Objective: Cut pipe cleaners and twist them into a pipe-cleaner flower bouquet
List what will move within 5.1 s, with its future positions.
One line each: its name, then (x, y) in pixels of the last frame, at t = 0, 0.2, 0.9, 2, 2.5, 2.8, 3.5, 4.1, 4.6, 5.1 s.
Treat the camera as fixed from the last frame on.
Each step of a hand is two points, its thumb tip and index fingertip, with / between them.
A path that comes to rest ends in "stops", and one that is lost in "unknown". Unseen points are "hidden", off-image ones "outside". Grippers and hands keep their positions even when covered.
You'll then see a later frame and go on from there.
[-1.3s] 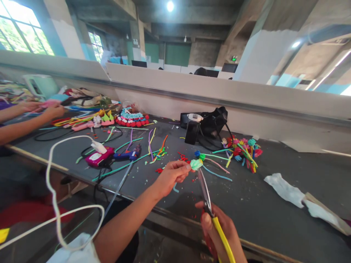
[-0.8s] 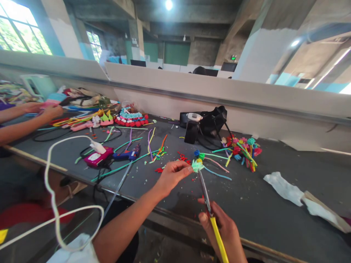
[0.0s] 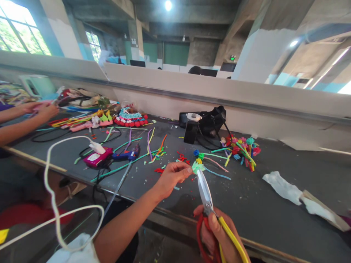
right hand: (210, 214)/(194, 216) (208, 214)/(194, 213) (203, 212)/(199, 204) (207, 214)/(198, 210) (212, 215)/(198, 217) (207, 213)/(198, 207) (199, 214)/(198, 207) (209, 216)/(196, 217) (204, 215)/(195, 210) (200, 214)/(198, 206)

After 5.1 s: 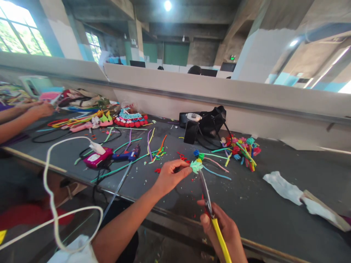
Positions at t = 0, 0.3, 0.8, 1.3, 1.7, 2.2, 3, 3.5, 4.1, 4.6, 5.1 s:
left hand: (193, 170)/(192, 172) (194, 171)/(193, 174) (195, 173)/(195, 176) (195, 172)/(195, 177) (193, 171)/(192, 180) (194, 170)/(190, 176) (194, 174)/(190, 179) (194, 173)/(190, 179) (195, 174)/(191, 180) (196, 173)/(193, 178) (193, 166)/(195, 174)
right hand: (200, 214)/(198, 206) (201, 213)/(200, 203) (210, 214)/(196, 213) (211, 215)/(195, 214) (206, 216)/(194, 212) (201, 216)/(198, 208) (200, 216)/(199, 206) (200, 215)/(198, 208) (201, 214)/(198, 211) (212, 215)/(195, 218) (204, 216)/(200, 206)

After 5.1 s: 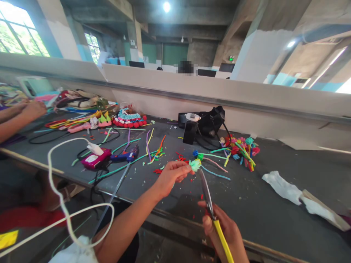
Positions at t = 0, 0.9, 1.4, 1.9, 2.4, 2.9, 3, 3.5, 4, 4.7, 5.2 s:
mint green pipe-cleaner flower with blue stem: (194, 165) (198, 170) (198, 175) (198, 171) (196, 170) (196, 168) (197, 169) (199, 171) (200, 173) (195, 165) (198, 169)
left hand: (192, 167)/(194, 175) (197, 173)/(196, 179) (196, 178)/(191, 186) (196, 172)/(197, 182) (194, 169)/(194, 180) (193, 166)/(194, 178) (193, 166)/(195, 178) (196, 170)/(197, 182) (197, 172)/(198, 183) (192, 164)/(193, 177) (195, 167)/(195, 182)
right hand: (202, 217)/(199, 207) (205, 217)/(200, 214) (219, 223)/(200, 225) (211, 219)/(199, 213) (206, 217)/(204, 207) (205, 216)/(205, 205) (205, 217)/(205, 205) (204, 216)/(203, 208) (213, 219)/(198, 220) (210, 216)/(203, 209) (203, 218)/(200, 209)

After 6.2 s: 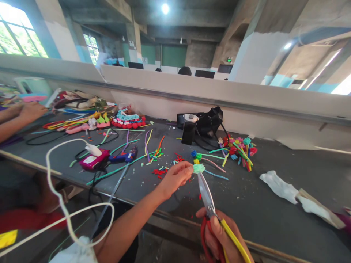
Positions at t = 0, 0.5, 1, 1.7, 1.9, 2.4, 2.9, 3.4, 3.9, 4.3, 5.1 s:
right hand: (212, 216)/(196, 218) (209, 217)/(197, 211) (200, 217)/(198, 208) (200, 217)/(199, 211) (206, 216)/(197, 216) (207, 216)/(200, 211) (202, 216)/(200, 205) (201, 216)/(201, 203) (202, 216)/(199, 210) (211, 218)/(195, 218) (204, 213)/(207, 202)

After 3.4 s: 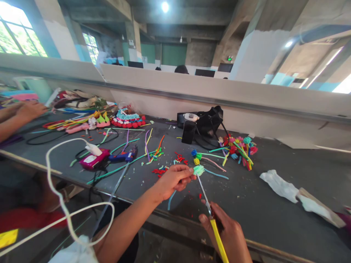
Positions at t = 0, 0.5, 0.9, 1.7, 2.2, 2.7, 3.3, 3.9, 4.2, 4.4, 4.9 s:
scissors with red and yellow handles: (211, 216) (213, 217) (211, 217) (215, 214) (216, 218) (216, 221) (217, 217) (212, 215) (213, 208) (207, 205) (205, 203)
mint green pipe-cleaner flower with blue stem: (197, 170) (198, 171) (198, 171) (199, 170) (197, 171) (195, 173) (192, 167) (194, 166) (191, 161) stops
left hand: (196, 171)/(192, 178) (197, 171)/(192, 179) (196, 171)/(194, 180) (198, 173)/(195, 175) (196, 174)/(194, 176) (193, 178)/(192, 177) (189, 168)/(193, 176) stops
right hand: (201, 215)/(201, 203) (202, 215)/(199, 210) (211, 217)/(195, 217) (204, 212)/(207, 201) (205, 217)/(202, 209) (219, 223)/(199, 220) (211, 221)/(200, 213) (201, 213)/(200, 204) (202, 204)/(203, 197) (198, 201)/(200, 195) (196, 200)/(198, 193)

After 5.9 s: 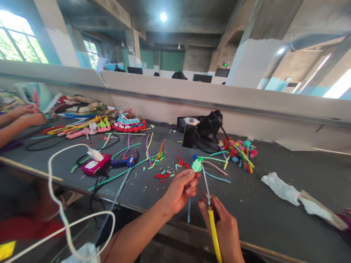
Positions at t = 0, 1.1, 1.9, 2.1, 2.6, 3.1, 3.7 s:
left hand: (195, 171)/(200, 177) (193, 169)/(196, 173) (199, 173)/(197, 178) (199, 173)/(197, 178) (195, 168)/(197, 174) (195, 169)/(191, 175) (196, 170)/(193, 176)

